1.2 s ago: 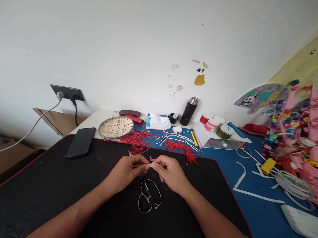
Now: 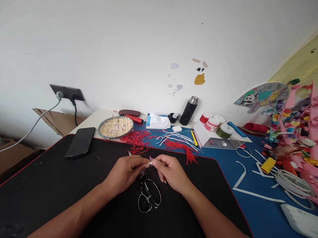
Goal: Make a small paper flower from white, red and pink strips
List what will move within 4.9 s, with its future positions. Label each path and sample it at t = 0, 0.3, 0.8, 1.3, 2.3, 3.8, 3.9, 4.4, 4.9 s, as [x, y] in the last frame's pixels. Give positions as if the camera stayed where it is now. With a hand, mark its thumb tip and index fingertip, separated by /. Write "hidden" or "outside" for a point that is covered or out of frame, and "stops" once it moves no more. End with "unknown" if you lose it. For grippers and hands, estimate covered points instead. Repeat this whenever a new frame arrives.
left hand: [148, 165]/[154, 166] [148, 163]/[152, 166] [147, 163]/[150, 163] [143, 166]/[150, 163] [154, 161]/[150, 168] [154, 163]/[152, 164] [153, 163]/[151, 165] [153, 162]/[150, 165] [154, 169]/[154, 166]

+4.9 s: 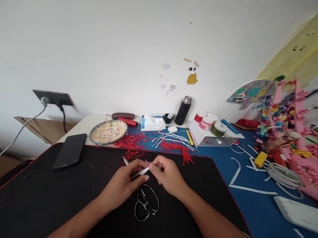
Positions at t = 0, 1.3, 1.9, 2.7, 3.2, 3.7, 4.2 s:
left hand: [149, 174]/[150, 170] [150, 170]/[148, 181] [153, 173]/[149, 182] [152, 174]/[147, 184] [153, 174]/[149, 183] stops

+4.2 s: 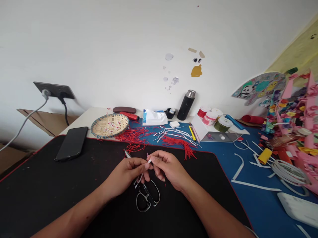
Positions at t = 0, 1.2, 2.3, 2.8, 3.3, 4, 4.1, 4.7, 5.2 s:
folded white paper strip: [147, 165] [147, 175] [143, 165] [143, 164] [143, 165] [145, 166] stops
left hand: [154, 165]/[152, 176] [152, 170]/[153, 175] [143, 157]/[144, 159] [144, 156]/[146, 157] [145, 158]/[146, 158] [147, 160]/[146, 163] [147, 160]/[146, 162] [148, 161]/[147, 160] [148, 161]/[149, 158]
right hand: [150, 155]/[148, 161] [148, 159]/[151, 166] [148, 165]/[145, 161] [147, 167]/[143, 163] [146, 167]/[142, 166] [146, 164]/[146, 167] [147, 163]/[147, 167] [148, 161]/[149, 165] [146, 161]/[150, 167]

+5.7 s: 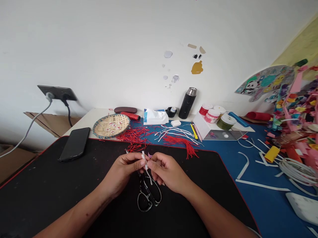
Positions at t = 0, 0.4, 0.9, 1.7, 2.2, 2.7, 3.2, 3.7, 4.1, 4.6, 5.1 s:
left hand: [147, 161]/[149, 158] [145, 158]/[146, 156] [147, 159]/[148, 158] [147, 160]/[149, 161] [147, 161]/[149, 162] [147, 161]/[149, 161] [147, 163]/[149, 163] [144, 161]/[148, 160] [144, 162]/[143, 162] [144, 159]/[144, 160] [146, 159]/[146, 160]
right hand: [146, 161]/[150, 168] [145, 161]/[146, 169] [146, 162]/[142, 170] [146, 162]/[144, 172] [146, 162]/[144, 173] [146, 163]/[143, 173] [146, 163]/[145, 174] [145, 165]/[146, 176] [146, 166]/[147, 177] [146, 162]/[143, 174] [144, 165]/[144, 174]

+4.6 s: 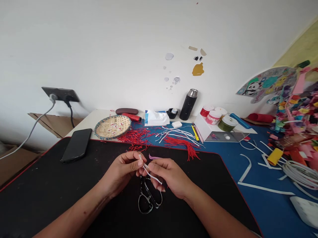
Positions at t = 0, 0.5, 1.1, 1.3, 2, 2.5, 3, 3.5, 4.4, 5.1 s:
folded white paper strip: [145, 169] [146, 163] [145, 164] [145, 163] [145, 160] [146, 161] [145, 162] [143, 162] [145, 168] [145, 166]
left hand: [146, 160]/[145, 161] [147, 160]/[147, 162] [146, 162]/[147, 161] [148, 162]/[148, 163] [149, 162]/[148, 163] [149, 162]/[149, 170] [146, 157]/[147, 159] [142, 154]/[143, 155] [145, 159]/[145, 163] [147, 161]/[146, 166]
right hand: [147, 163]/[145, 176] [145, 166]/[145, 176] [145, 166]/[145, 179] [145, 165]/[145, 177] [145, 165]/[146, 176] [145, 166]/[146, 177] [145, 166]/[145, 175] [141, 175]/[143, 177] [147, 170]/[143, 166] [146, 168]/[145, 170]

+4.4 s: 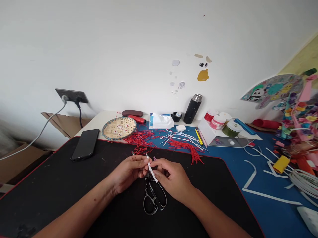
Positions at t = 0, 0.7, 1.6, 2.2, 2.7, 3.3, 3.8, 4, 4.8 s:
folded white paper strip: [151, 169] [151, 167] [152, 164] [153, 167] [154, 168] [153, 166] stops
left hand: [151, 161]/[151, 165] [153, 163]/[152, 167] [155, 165]/[153, 165] [158, 167]/[156, 169] [159, 168]/[157, 171] [157, 166]/[155, 167] [157, 166]/[154, 164] stops
right hand: [152, 172]/[149, 168] [152, 169]/[151, 172] [152, 167]/[156, 172] [156, 161]/[157, 165] [155, 164]/[156, 167] [152, 166]/[155, 170] stops

